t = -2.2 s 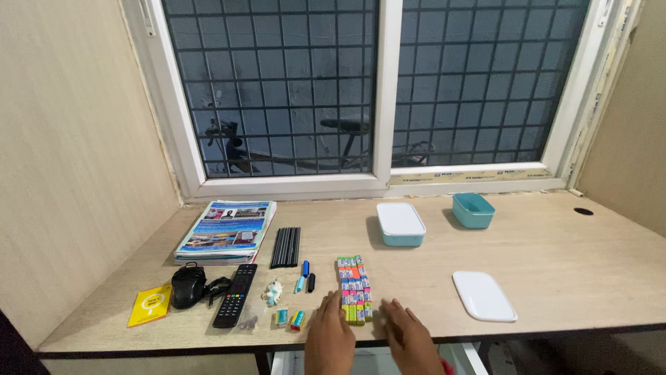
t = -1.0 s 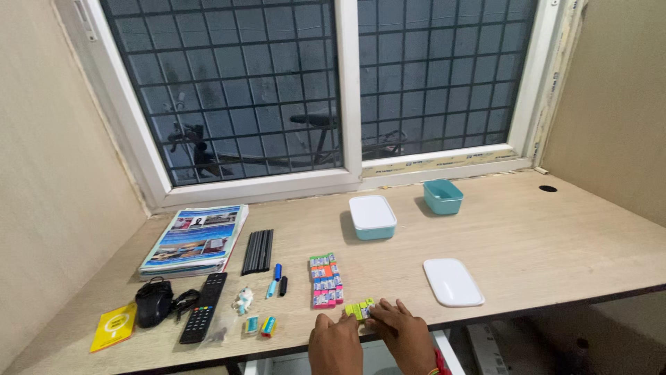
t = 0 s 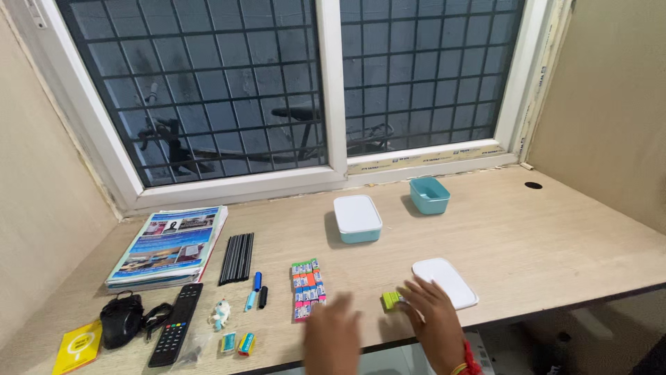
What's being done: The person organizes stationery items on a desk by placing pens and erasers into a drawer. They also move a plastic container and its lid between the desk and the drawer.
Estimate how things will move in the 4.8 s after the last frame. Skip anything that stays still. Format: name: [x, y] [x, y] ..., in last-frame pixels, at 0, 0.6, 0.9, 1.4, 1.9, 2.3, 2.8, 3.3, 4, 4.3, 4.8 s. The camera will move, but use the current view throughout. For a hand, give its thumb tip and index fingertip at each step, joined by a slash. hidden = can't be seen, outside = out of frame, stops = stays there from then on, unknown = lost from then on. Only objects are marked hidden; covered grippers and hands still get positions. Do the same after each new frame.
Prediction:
bunch of pink erasers: [307, 309] [304, 312] [319, 316] [363, 307] [353, 294] stops
bunch of blue erasers: [309, 294] [309, 294] [309, 294] [309, 294] [309, 294] [305, 294] [287, 316] [283, 324] stops
bunch of orange erasers: [307, 280] [307, 280] [307, 280] [307, 280] [307, 280] [307, 280] [307, 280] [307, 280] [312, 288] [321, 307] [323, 323]
left hand: [357, 317]/[346, 297] [301, 329]/[295, 318] [317, 330]/[314, 319] [365, 322]/[363, 322] [322, 306]/[311, 298] [299, 305]/[292, 295] [279, 333]/[278, 336] [278, 305]/[274, 295] [297, 299]/[301, 287] [304, 318]/[311, 312] [298, 323]/[303, 315]
right hand: [403, 307]/[397, 289] [326, 322]/[320, 304] [345, 326]/[334, 311] [391, 319]/[379, 304] [368, 311]/[358, 296] [327, 304]/[318, 291] [315, 328]/[302, 318] [326, 293]/[318, 285] [335, 294]/[325, 289] [346, 310]/[335, 308] [348, 324]/[339, 315]

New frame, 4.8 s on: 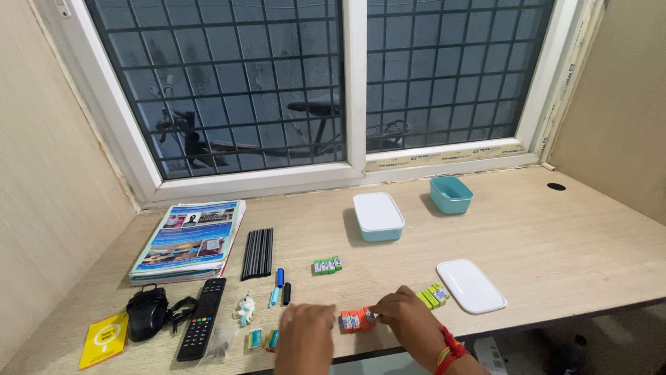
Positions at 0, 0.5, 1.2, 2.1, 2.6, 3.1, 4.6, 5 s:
bunch of blue erasers: [317, 320] [317, 320] [323, 311] [333, 309] [333, 310] [353, 308] [360, 311] [360, 311]
bunch of orange erasers: [357, 320] [370, 307] stops
bunch of green erasers: [327, 266] [327, 266] [327, 266] [327, 266] [327, 266] [327, 266] [322, 296] [328, 311]
left hand: [328, 319]/[332, 310] [298, 320]/[294, 306] [321, 329]/[308, 305] [330, 329]/[319, 302] [322, 328]/[315, 308] [340, 322]/[337, 308] [309, 309]/[308, 296] [311, 326]/[312, 309]
right hand: [379, 321]/[369, 312] [373, 297]/[365, 290] [349, 325]/[337, 314] [349, 313]/[340, 297] [344, 323]/[332, 275] [366, 323]/[350, 284] [332, 304]/[322, 293] [337, 322]/[326, 311]

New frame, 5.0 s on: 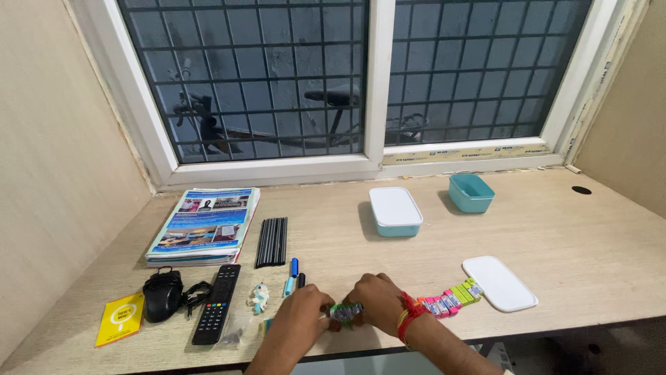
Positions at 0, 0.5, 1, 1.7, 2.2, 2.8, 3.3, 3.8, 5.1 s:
bunch of blue erasers: [377, 312] [377, 312] [377, 312] [377, 312] [377, 312] [377, 312] [377, 312] [383, 309] [352, 283]
bunch of green erasers: [346, 310] [344, 316] [344, 316] [344, 316] [343, 302] [343, 272] [349, 265] stops
right hand: [355, 322]/[344, 311] outside/[386, 374] outside [377, 340]/[373, 325] [359, 308]/[359, 307] [350, 279]/[353, 276] [379, 270]/[374, 265] [398, 311]/[390, 293] [368, 288]/[361, 275]

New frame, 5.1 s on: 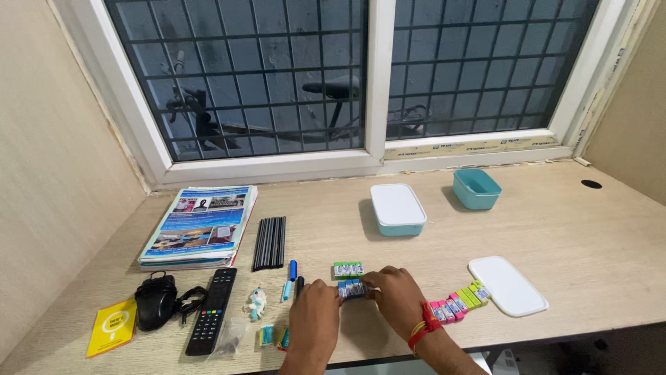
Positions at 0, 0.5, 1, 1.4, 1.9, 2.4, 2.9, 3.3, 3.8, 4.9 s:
bunch of pink erasers: [447, 309] [447, 309] [447, 309] [447, 309] [447, 309] [447, 309] [447, 309] [447, 309] [447, 309] [379, 335]
bunch of orange erasers: [415, 315] [415, 315] [415, 315] [416, 317] [376, 321] [362, 317] [360, 304] [360, 301] stops
left hand: [342, 301]/[334, 306] [342, 295]/[333, 299] [393, 321]/[384, 291] [405, 330]/[395, 303] [363, 336]/[356, 309] [362, 344]/[337, 315] [358, 322]/[341, 308] [358, 319]/[341, 302] [426, 337]/[408, 299] [367, 353]/[360, 329]
right hand: [370, 294]/[362, 280] [372, 288]/[368, 271] [437, 330]/[416, 292] [433, 330]/[412, 298] [386, 327]/[376, 306] [380, 329]/[378, 308] [373, 313]/[371, 300] [375, 310]/[372, 297] [471, 327]/[442, 284] [400, 343]/[380, 310]

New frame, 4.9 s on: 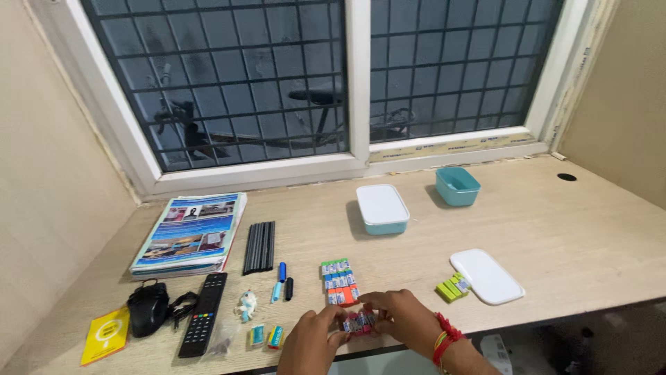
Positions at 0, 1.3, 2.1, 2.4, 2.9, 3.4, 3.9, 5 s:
bunch of lime-yellow erasers: [454, 288] [454, 288] [454, 288] [454, 288] [450, 287] [428, 307] [361, 334] [344, 319]
bunch of pink erasers: [358, 322] [342, 309] [342, 299] stops
left hand: [347, 340]/[341, 318] [342, 327]/[323, 319] [352, 312]/[328, 296] [420, 316]/[395, 287] [446, 303]/[441, 293] [417, 323]/[412, 305] [345, 354]/[343, 333] [339, 338]/[329, 327]
right hand: [378, 329]/[359, 300] [359, 317]/[362, 301] [402, 293]/[389, 277] [467, 293]/[450, 268] [464, 289]/[455, 278] [439, 312]/[433, 300] [376, 336]/[369, 324] [365, 330]/[362, 317]

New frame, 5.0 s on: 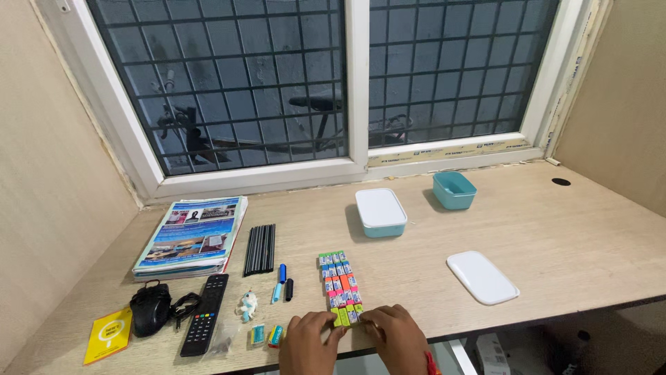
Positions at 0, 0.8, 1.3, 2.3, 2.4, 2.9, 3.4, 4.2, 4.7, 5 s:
single lime-yellow eraser: [359, 312] [375, 352] outside outside stops
single lime-yellow eraser: [352, 315] [351, 316] [351, 316] [351, 316] [351, 316] [350, 319] [357, 331] outside outside outside
left hand: [342, 336]/[332, 326] outside outside outside outside outside outside outside stops
right hand: [367, 328]/[364, 316] [379, 359]/[375, 341] outside outside outside [361, 327]/[354, 314] [362, 340]/[356, 328] outside outside outside

